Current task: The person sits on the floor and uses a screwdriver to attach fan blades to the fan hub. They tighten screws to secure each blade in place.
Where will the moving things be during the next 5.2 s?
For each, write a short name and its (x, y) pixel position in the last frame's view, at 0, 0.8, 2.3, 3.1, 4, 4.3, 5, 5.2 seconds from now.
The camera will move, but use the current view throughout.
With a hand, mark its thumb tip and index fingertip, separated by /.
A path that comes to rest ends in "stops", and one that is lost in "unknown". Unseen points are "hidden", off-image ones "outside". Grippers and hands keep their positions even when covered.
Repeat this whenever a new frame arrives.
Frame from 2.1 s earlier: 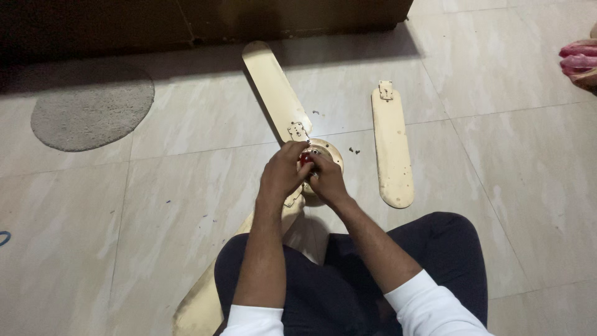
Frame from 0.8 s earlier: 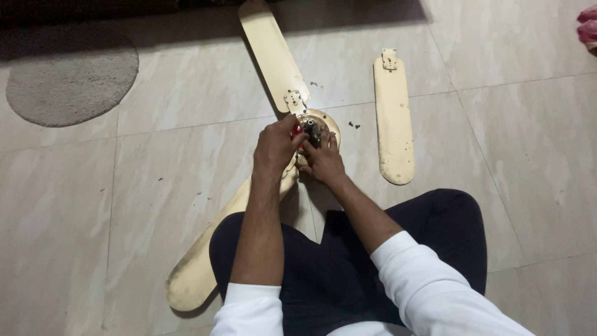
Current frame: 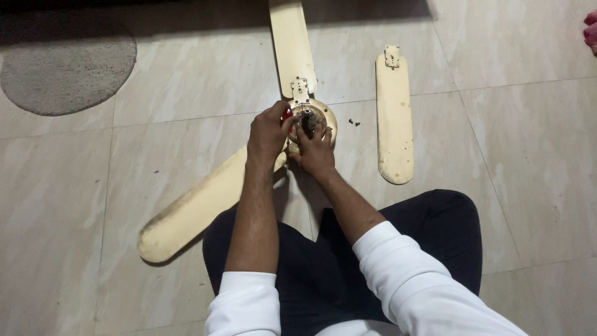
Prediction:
red-handled screwdriver: (286, 116) (290, 123) (290, 123) (293, 126) (300, 127) (293, 127) (295, 121) (290, 114)
cream fan blade with dark smudged edge: (207, 203) (217, 224) stops
left hand: (296, 118)/(288, 109) (298, 127)/(282, 124) (302, 129)/(294, 120) (299, 130)/(301, 107) (302, 138)/(312, 116) (307, 131)/(294, 123) (300, 125)/(295, 111) (297, 117)/(288, 108)
right hand: (290, 155)/(297, 123) (288, 134)/(290, 125) (287, 139)/(290, 138) (291, 142)/(290, 142) (294, 146)/(292, 145) (293, 147)/(292, 145) stops

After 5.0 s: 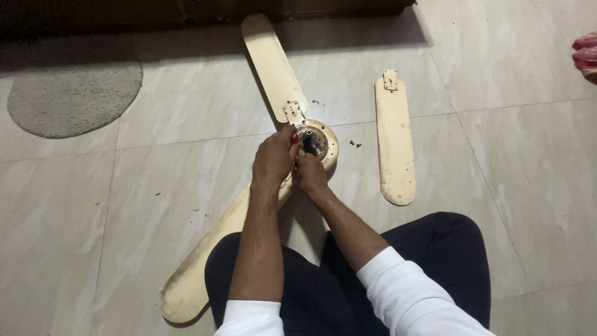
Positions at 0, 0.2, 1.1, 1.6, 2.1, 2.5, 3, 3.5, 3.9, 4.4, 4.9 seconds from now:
red-handled screwdriver: (294, 140) (289, 133) (270, 122) (271, 123) (270, 123) (274, 124) (272, 125) (279, 128) (275, 130) (278, 136) (278, 137)
left hand: (299, 144)/(294, 130) (296, 136)/(288, 127) (280, 122)/(269, 103) (278, 123)/(269, 103) (278, 124)/(269, 105) (280, 127)/(272, 107) (279, 125)/(270, 105) (284, 130)/(279, 110) (278, 130)/(276, 112) (280, 134)/(277, 118) (281, 134)/(278, 118)
right hand: (295, 167)/(297, 163) (294, 169)/(296, 161) (291, 167)/(298, 162) (290, 169)/(295, 161) (289, 168)/(291, 159) (290, 171)/(289, 167) (296, 164)/(295, 160) (351, 158)/(353, 155) (350, 156)/(353, 153) (297, 158)/(298, 151) (282, 157)/(280, 149)

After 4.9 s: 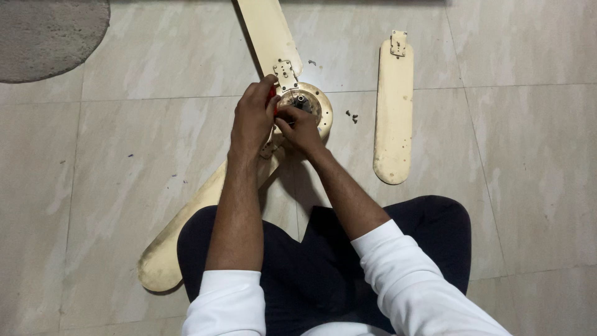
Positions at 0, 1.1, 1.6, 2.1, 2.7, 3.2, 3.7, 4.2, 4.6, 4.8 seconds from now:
red-handled screwdriver: (273, 99) (273, 99) (273, 99) (277, 98) (281, 99) (277, 98) (289, 103) (285, 97) stops
left hand: (277, 96)/(274, 77) (288, 100)/(271, 91) (290, 101)/(272, 90) (289, 102)/(270, 87) (280, 98)/(279, 82) (287, 94)/(270, 95) (286, 107)/(296, 91) (299, 97)/(279, 81) (300, 102)/(277, 96) (301, 97)/(279, 86)
right hand: (276, 121)/(275, 111) (280, 122)/(280, 109) (282, 123)/(281, 109) (281, 115)/(278, 106) (280, 120)/(279, 108) (279, 113)/(279, 102) (280, 116)/(279, 104) (281, 105)/(282, 100) (277, 115)/(282, 103) (279, 106)/(282, 97)

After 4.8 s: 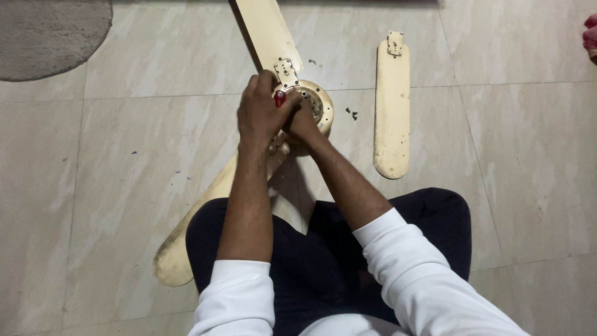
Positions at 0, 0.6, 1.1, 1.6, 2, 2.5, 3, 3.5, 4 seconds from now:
red-handled screwdriver: (280, 99) (281, 97) (283, 96) (294, 97) (297, 106) (300, 108) (298, 108) (302, 110) hidden
left hand: (297, 97)/(276, 87) (298, 97)/(276, 91) (296, 98)/(278, 89) (297, 97)/(299, 79) (306, 109)/(300, 93) (308, 112)/(301, 98) (309, 110)/(299, 97) (304, 111)/(310, 93) (305, 111)/(312, 90)
right hand: (275, 107)/(278, 98) (280, 111)/(284, 98) (277, 115)/(281, 99) (282, 113)/(283, 97) (292, 113)/(296, 105) (297, 115)/(300, 106) (295, 120)/(296, 112) (291, 117)/(295, 102) (291, 116)/(294, 109)

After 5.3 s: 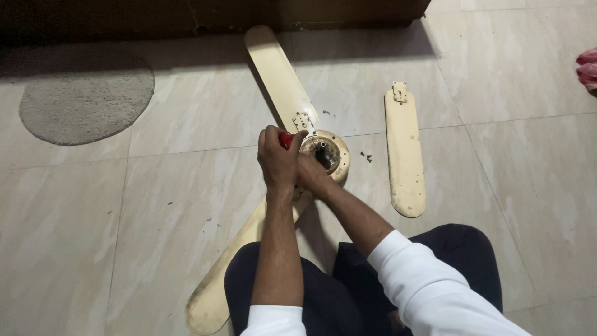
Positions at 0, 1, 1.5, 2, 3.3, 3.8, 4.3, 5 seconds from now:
red-handled screwdriver: (285, 141) (292, 150) (290, 156) hidden (358, 182) (380, 181) (383, 174) (375, 175)
cream fan blade with dark smudged edge: (241, 245) (241, 245) (241, 245) (246, 249) (386, 119) (418, 124) (410, 149) (403, 140)
left hand: (307, 133)/(286, 139) (297, 142)/(289, 129) (291, 143)/(285, 129) (281, 176)/(273, 175) (378, 160)/(367, 151) (402, 166)/(393, 154) (398, 178)/(388, 171) (372, 158)/(370, 154)
right hand: (288, 173)/(290, 168) (361, 168)/(364, 166) (356, 171)/(361, 169) (302, 195)/(306, 205) (384, 187)/(379, 170) (421, 183)/(418, 180) (418, 196)/(429, 191) (379, 182)/(384, 162)

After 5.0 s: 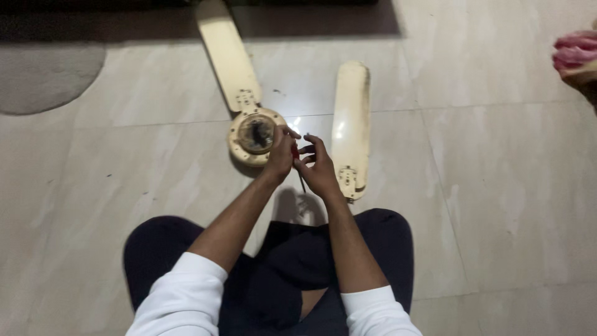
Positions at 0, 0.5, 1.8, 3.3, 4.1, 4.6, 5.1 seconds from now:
red-handled screwdriver: (296, 155) (254, 103) (247, 89) (240, 100) (248, 100) (251, 100) (257, 104)
round cream fan hub with attached blade: (257, 135) (257, 135) (249, 140) stops
left hand: (293, 138)/(294, 134) (247, 110)/(245, 88) (248, 154)/(232, 127) (256, 156)/(237, 129) (246, 178)/(241, 156) (254, 184)/(251, 164) (256, 183)/(252, 164)
right hand: (295, 162)/(303, 141) (253, 117)/(258, 97) (240, 96)/(248, 82) (236, 89)/(229, 79) (250, 97)/(249, 91) (255, 96)/(249, 92) (251, 96)/(265, 98)

